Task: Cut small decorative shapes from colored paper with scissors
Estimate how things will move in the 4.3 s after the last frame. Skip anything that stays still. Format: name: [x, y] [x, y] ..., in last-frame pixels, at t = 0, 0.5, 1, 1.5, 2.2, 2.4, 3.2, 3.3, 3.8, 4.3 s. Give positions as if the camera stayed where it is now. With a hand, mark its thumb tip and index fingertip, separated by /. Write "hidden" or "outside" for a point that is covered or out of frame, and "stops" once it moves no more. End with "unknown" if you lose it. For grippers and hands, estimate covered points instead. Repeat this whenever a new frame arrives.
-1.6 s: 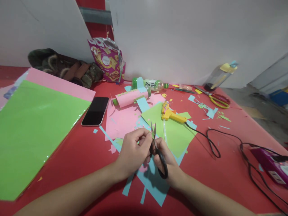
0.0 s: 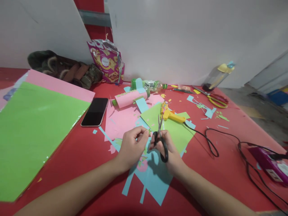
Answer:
black-handled scissors: [159, 138] [163, 130] [162, 134] [161, 134] [158, 135] [158, 135] [163, 131] stops
left hand: [148, 130]/[148, 139] [147, 128]/[145, 135] [152, 140]/[150, 146] [137, 138]/[136, 138] [118, 151]/[116, 152] [123, 145]/[123, 146] [126, 126]/[129, 126] [128, 130]/[129, 130] [129, 141]/[132, 135] [126, 128]/[128, 116]
right hand: [158, 140]/[159, 139] [154, 137]/[164, 133] [152, 141]/[164, 134] [152, 141]/[162, 135] [150, 144]/[160, 136] [150, 143]/[160, 136] [155, 136]/[164, 131] [155, 136]/[164, 131] [156, 134]/[164, 131] [157, 133]/[166, 129]

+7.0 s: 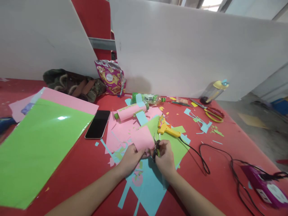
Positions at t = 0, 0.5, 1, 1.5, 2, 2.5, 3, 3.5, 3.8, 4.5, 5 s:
black-handled scissors: [156, 148] [156, 148] [157, 149] [157, 149] [161, 148] [160, 148] [153, 150] [147, 144] [147, 146] stops
pink paper square: [143, 139] [143, 140] [141, 141] [143, 143] [148, 138] [148, 138] [133, 117] [138, 112] [140, 115] [142, 121] [141, 120]
small green paper cutout: hidden hidden hidden hidden hidden hidden hidden [143, 123] [144, 126] [147, 130] [147, 130]
left hand: [151, 147]/[150, 152] [148, 150]/[144, 160] [148, 149]/[145, 157] [148, 150]/[148, 155] [151, 151]/[151, 154] [151, 150]/[149, 153] [139, 129]/[138, 132] [143, 123]/[141, 127] [144, 126]/[143, 130] [148, 131]/[147, 136] [147, 130]/[146, 136]
right hand: [152, 150]/[158, 145] [152, 150]/[157, 145] [151, 149]/[160, 143] [150, 152]/[159, 146] [151, 149]/[161, 145] [151, 149]/[161, 146] [151, 150]/[153, 150] [145, 148]/[146, 147] [145, 150]/[146, 149] [147, 146]/[147, 148] [145, 147]/[148, 149]

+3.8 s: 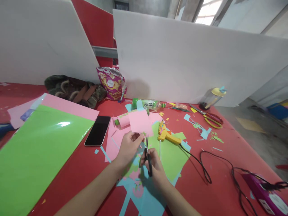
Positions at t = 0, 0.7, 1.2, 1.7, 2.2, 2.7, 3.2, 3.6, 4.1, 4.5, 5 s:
black-handled scissors: [148, 155] [150, 155] [149, 155] [149, 155] [148, 156] [147, 156] [145, 158] [145, 159] [144, 161] stops
pink paper square: [140, 122] [142, 129] [142, 128] [143, 127] [144, 126] [145, 126] [142, 127] [142, 130] [141, 133] [140, 133] [143, 133]
small green paper cutout: [144, 134] [148, 138] [147, 138] [147, 139] [147, 139] [145, 138] [142, 140] [141, 144] [137, 148] [136, 148] [134, 146]
left hand: [145, 134]/[144, 138] [149, 139]/[148, 145] [148, 138]/[147, 144] [148, 139]/[147, 145] [148, 139]/[147, 143] [145, 138]/[143, 141] [141, 140]/[141, 143] [139, 144]/[136, 147] [135, 148]/[129, 149] [133, 148]/[125, 148] [131, 145]/[126, 145]
right hand: [146, 160]/[146, 157] [148, 156]/[148, 157] [146, 156]/[149, 158] [144, 157]/[149, 159] [144, 157]/[149, 159] [143, 160]/[149, 159] [140, 162]/[147, 160] [144, 165]/[146, 160] [141, 167]/[145, 162] [140, 168]/[146, 162] [138, 168]/[146, 163]

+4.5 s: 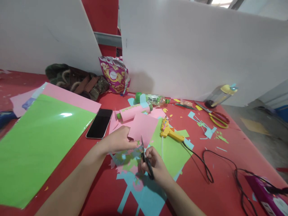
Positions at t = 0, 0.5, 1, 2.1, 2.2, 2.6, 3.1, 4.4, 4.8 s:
black-handled scissors: [145, 157] [145, 157] [145, 158] [144, 158] [144, 158] [146, 157] [147, 157] [158, 149] [160, 147]
pink paper square: [144, 128] [147, 129] [150, 132] [140, 131] [139, 131] [150, 136] [155, 141] [150, 144] [150, 144]
small green paper cutout: [138, 143] [136, 142] [137, 140] [135, 131] [135, 132] [138, 139] [141, 143] [147, 153] [148, 151]
left hand: [136, 143]/[127, 144] [133, 140]/[128, 140] [132, 139]/[129, 139] [133, 131]/[129, 133] [133, 132]/[130, 133] [136, 137]/[133, 138] [139, 141]/[135, 142] [145, 153]/[141, 156] [146, 150]/[141, 156]
right hand: [142, 164]/[148, 159] [140, 164]/[149, 159] [139, 165]/[149, 159] [147, 162]/[146, 161] [147, 162]/[146, 162] [149, 161]/[148, 161] [148, 161]/[149, 160] [147, 152]/[158, 151] [150, 150]/[160, 149]

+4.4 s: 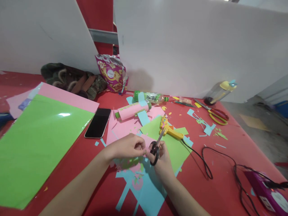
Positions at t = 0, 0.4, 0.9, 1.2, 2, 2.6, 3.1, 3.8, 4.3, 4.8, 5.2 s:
black-handled scissors: [157, 147] [159, 145] [159, 146] [160, 146] [157, 147] [160, 145] [162, 145] [157, 147] [144, 155] [143, 160] [147, 158]
small green paper cutout: [145, 151] [147, 149] [147, 149] [148, 149] [146, 151] [149, 146] [150, 147] [145, 137] [138, 127] [137, 128] [141, 134]
left hand: [144, 151]/[140, 154] [145, 148]/[140, 154] [146, 148]/[138, 150] [146, 148]/[138, 151] [145, 150]/[139, 155] [147, 145]/[145, 150] [151, 146]/[143, 152] [144, 137]/[139, 144] [137, 126]/[132, 133] [136, 128]/[132, 134] [140, 134]/[133, 141]
right hand: [146, 151]/[157, 149] [149, 148]/[158, 147] [149, 149]/[160, 146] [149, 149]/[160, 147] [147, 150]/[158, 148] [150, 148]/[161, 146] [152, 147]/[163, 146] [148, 151]/[158, 147] [138, 164]/[147, 153] [143, 174]/[140, 155] [150, 167]/[145, 154]

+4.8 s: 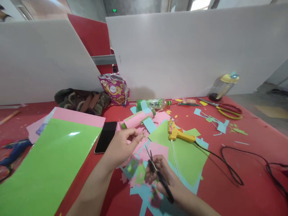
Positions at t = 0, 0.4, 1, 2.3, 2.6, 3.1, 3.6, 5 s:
black-handled scissors: [155, 169] [160, 166] [160, 166] [162, 165] [162, 166] [160, 168] [159, 169] [158, 170]
small green paper cutout: [144, 136] [149, 141] [152, 146] [154, 145] [155, 148] [153, 149] [151, 150] [150, 152]
left hand: [143, 135]/[140, 142] [148, 141]/[142, 150] [150, 145]/[146, 154] [154, 145]/[150, 153] [153, 146]/[148, 155] [151, 148]/[147, 156] [151, 149]/[144, 158] [149, 151]/[140, 161]
right hand: [158, 185]/[152, 164] [164, 176]/[156, 162] [164, 176]/[157, 163] [167, 176]/[160, 162] [169, 180]/[158, 163] [167, 183]/[157, 165] [165, 185]/[157, 166] [164, 184]/[155, 166]

